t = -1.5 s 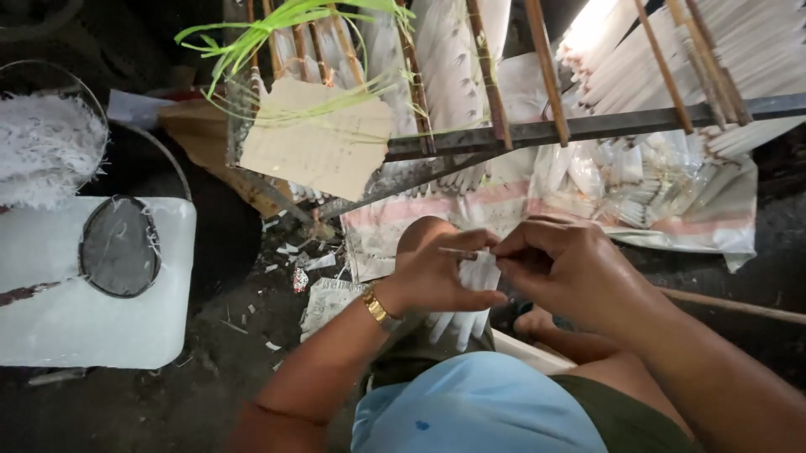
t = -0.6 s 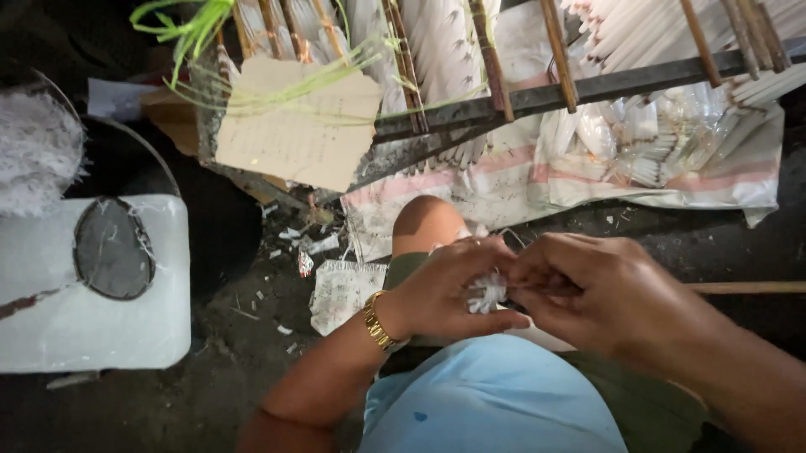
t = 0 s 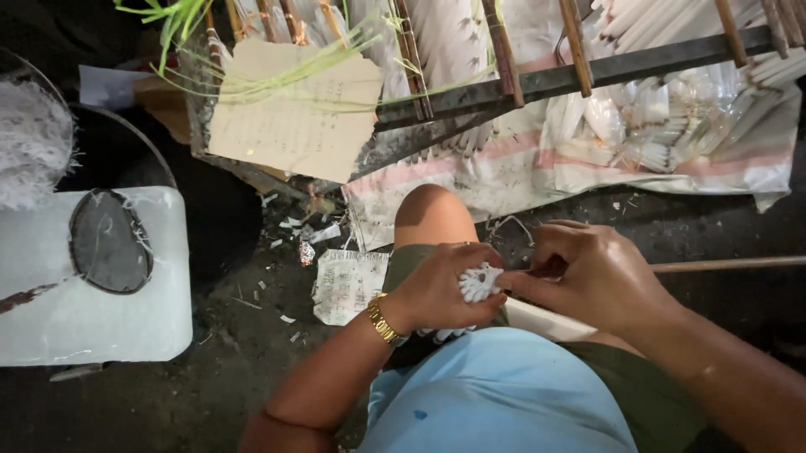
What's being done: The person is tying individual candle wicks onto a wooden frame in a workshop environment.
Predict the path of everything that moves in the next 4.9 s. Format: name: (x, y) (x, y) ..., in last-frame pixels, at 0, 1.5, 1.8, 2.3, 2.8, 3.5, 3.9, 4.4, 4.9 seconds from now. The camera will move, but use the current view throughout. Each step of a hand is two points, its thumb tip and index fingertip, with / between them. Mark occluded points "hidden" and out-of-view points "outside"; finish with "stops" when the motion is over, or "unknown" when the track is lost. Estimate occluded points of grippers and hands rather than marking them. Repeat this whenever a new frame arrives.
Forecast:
bundle of white candles: (479, 284) (461, 284) (467, 288) (458, 293) (460, 292) (447, 281) (448, 280) (465, 286) (489, 289)
thin wooden stick: (730, 264) outside (700, 21) stops
light green tying string: hidden hidden hidden (322, 106) (330, 47) (486, 273) (488, 272) (461, 278) (501, 274)
left hand: (502, 295)/(501, 272) (483, 294)/(480, 280) (484, 302)/(483, 282) (474, 305)/(478, 287) (477, 305)/(479, 281) (481, 298)/(477, 266) (484, 293)/(475, 272) (497, 297)/(489, 277) (513, 306)/(507, 270)
right hand: (503, 282)/(545, 279) (705, 22)/outside (547, 54)/(537, 57) (334, 117)/(341, 105) outside (507, 279)/(508, 272) (515, 276)/(511, 274) (486, 281)/(488, 278) (509, 266)/(506, 261)

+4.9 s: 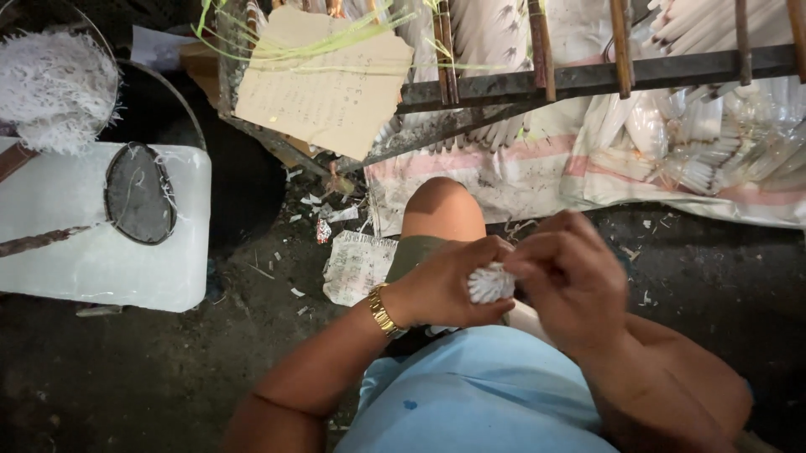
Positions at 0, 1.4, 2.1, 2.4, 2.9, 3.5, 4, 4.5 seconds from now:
bundle of white candles: (490, 284) (473, 298) (501, 231) (482, 306) (480, 297) (497, 266) (791, 72) (661, 37)
light green tying string: (501, 268) (549, 266) (527, 251) (513, 258) (530, 246) (537, 244) hidden hidden
left hand: (513, 304)/(512, 268) (512, 244)/(505, 259) (509, 268)/(522, 269) (506, 270)/(520, 273) (525, 254)/(529, 242) (513, 171)/(513, 172) unknown
right hand: (511, 261)/(509, 256) (519, 238)/(522, 198) (564, 279)/(539, 278) (525, 272)/(520, 262) (531, 249)/(524, 253) (535, 265)/(541, 261) outside outside

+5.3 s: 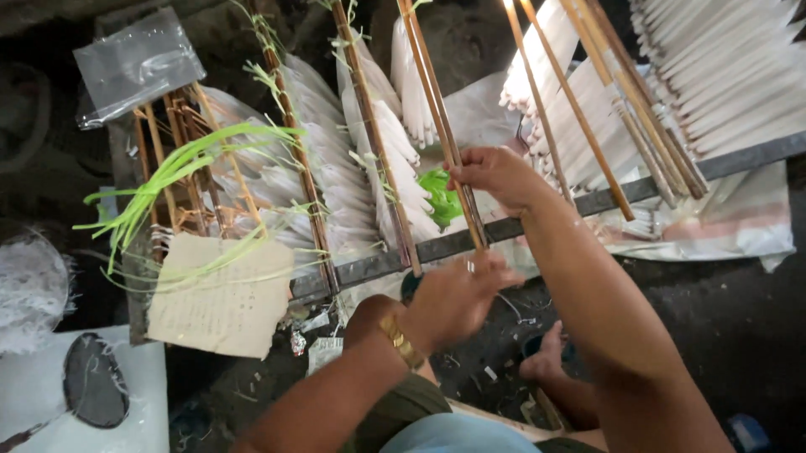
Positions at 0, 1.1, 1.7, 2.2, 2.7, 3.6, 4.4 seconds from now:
bundle of white candles: hidden hidden (610, 129) outside outside outside outside
thin wooden stick: hidden hidden (613, 16) outside outside outside outside
brown wooden hanging rod: (443, 132) (454, 98) (456, 125) stops
left hand: (498, 287)/(518, 279) (412, 16)/(425, 1) (536, 196)/(545, 163) (500, 213)/(506, 174) (280, 168)/(344, 134) (281, 380)/(296, 345) outside
right hand: (449, 171)/(451, 168) (484, 125)/(476, 125) (640, 124)/(653, 117) outside outside outside outside

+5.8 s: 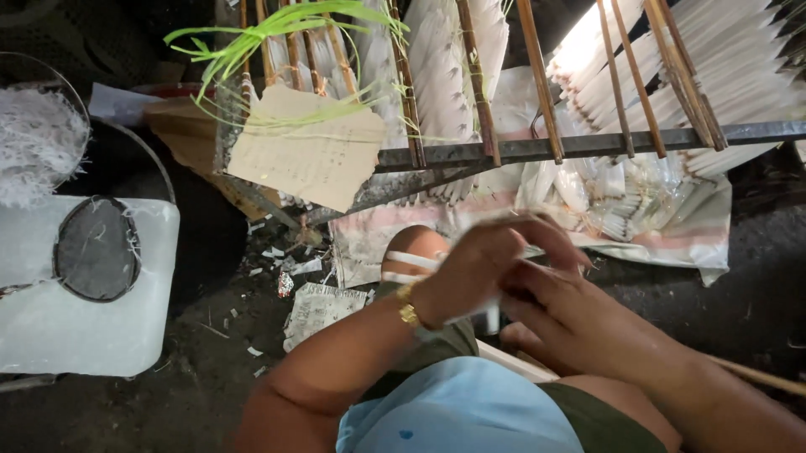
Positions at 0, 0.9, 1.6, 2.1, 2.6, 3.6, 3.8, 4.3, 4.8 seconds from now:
bundle of white candles: (453, 283) (446, 307) (435, 309) (433, 304) (435, 305) (431, 305) (427, 304) (427, 299) (432, 296)
thin wooden stick: (749, 374) (749, 374) (667, 36) (601, 28) (599, 16) (643, 116) stops
light green tying string: hidden hidden hidden hidden hidden (409, 123) (461, 144) (531, 212) (480, 286)
left hand: (514, 232)/(569, 259) (464, 323)/(473, 299) (451, 322)/(461, 312) (447, 318)/(456, 307) (444, 321)/(454, 308) (439, 324)/(449, 306) (439, 321)/(448, 302) (449, 316)/(453, 300) (456, 312)/(459, 290)
right hand: (508, 310)/(500, 296) (468, 309)/(471, 311) (689, 121)/(683, 104) (623, 141)/(609, 119) (637, 128)/(617, 106) (420, 128)/(421, 125) (457, 131)/(451, 121) (539, 219)/(533, 220) (496, 284)/(498, 279)

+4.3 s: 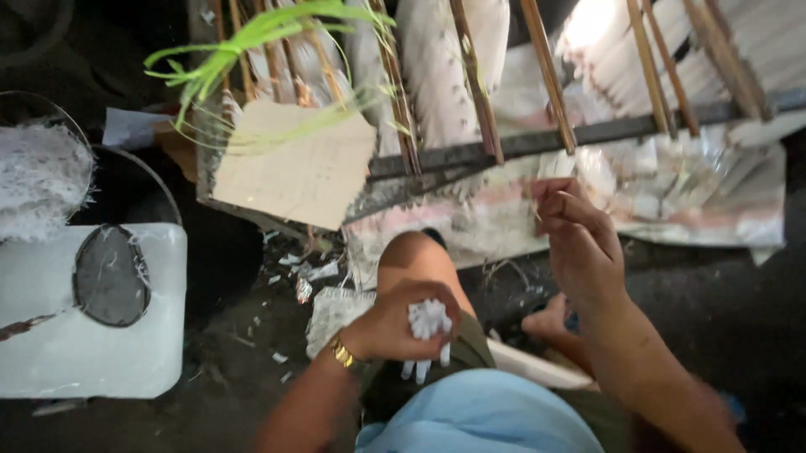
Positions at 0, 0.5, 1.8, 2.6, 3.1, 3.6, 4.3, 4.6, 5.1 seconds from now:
bundle of white candles: (428, 321) (434, 316) (460, 336) (453, 337) (452, 341) (474, 306) (466, 365) (459, 362) (477, 346)
light green tying string: (539, 216) (485, 305) (440, 317) (528, 269) (518, 317) (468, 302) (462, 310) (485, 314) (483, 305)
left hand: (454, 338)/(457, 320) (461, 333)/(463, 308) (477, 370)/(479, 322) (464, 278)/(482, 277) (477, 290)/(487, 294) (470, 310)/(480, 313) (467, 336)/(478, 332) (483, 327)/(485, 316) (479, 298)/(483, 296)
right hand: (548, 225)/(542, 226) (502, 303)/(505, 297) (461, 310)/(459, 302) (618, 238)/(603, 224) (492, 266)/(493, 244) (479, 395)/(459, 378) (487, 333)/(476, 331) (493, 317)/(483, 321) (472, 316)/(486, 310)

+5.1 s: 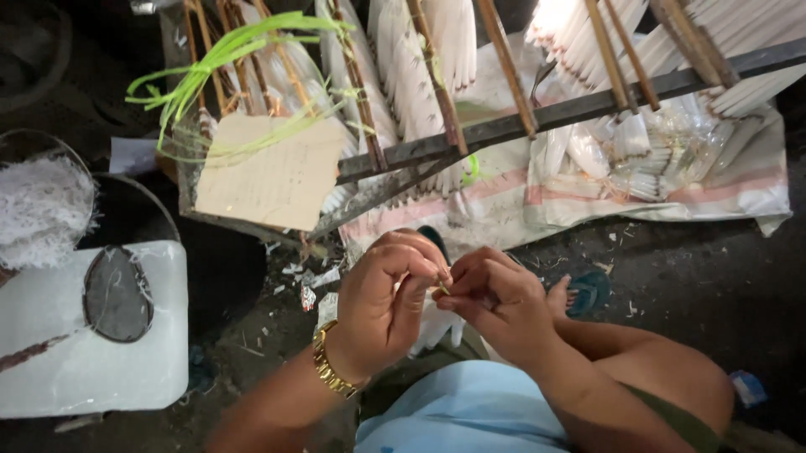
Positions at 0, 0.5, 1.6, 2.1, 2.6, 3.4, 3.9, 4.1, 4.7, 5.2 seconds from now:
bundle of white candles: (438, 325) (591, 208) hidden hidden hidden outside (491, 14) (482, 12) stops
bundle of white candles: hidden hidden hidden hidden hidden hidden (636, 20) (652, 21) outside (750, 322)
thin wooden stick: hidden hidden hidden hidden hidden outside outside outside outside (770, 324)
brown wooden hanging rod: (508, 68) (508, 68) outside (500, 3) outside outside outside outside stops
left hand: (422, 274)/(430, 273) outside (579, 73)/(609, 52) (557, 171)/(583, 159) (558, 119)/(579, 101) outside outside outside outside outside
right hand: (442, 300)/(455, 294) (603, 177)/(647, 117) (540, 62)/(529, 60) (503, 70)/(505, 72) (508, 70)/(508, 76) (637, 47)/(646, 28) (695, 45)/(715, 22) (711, 13)/(713, 28) outside outside

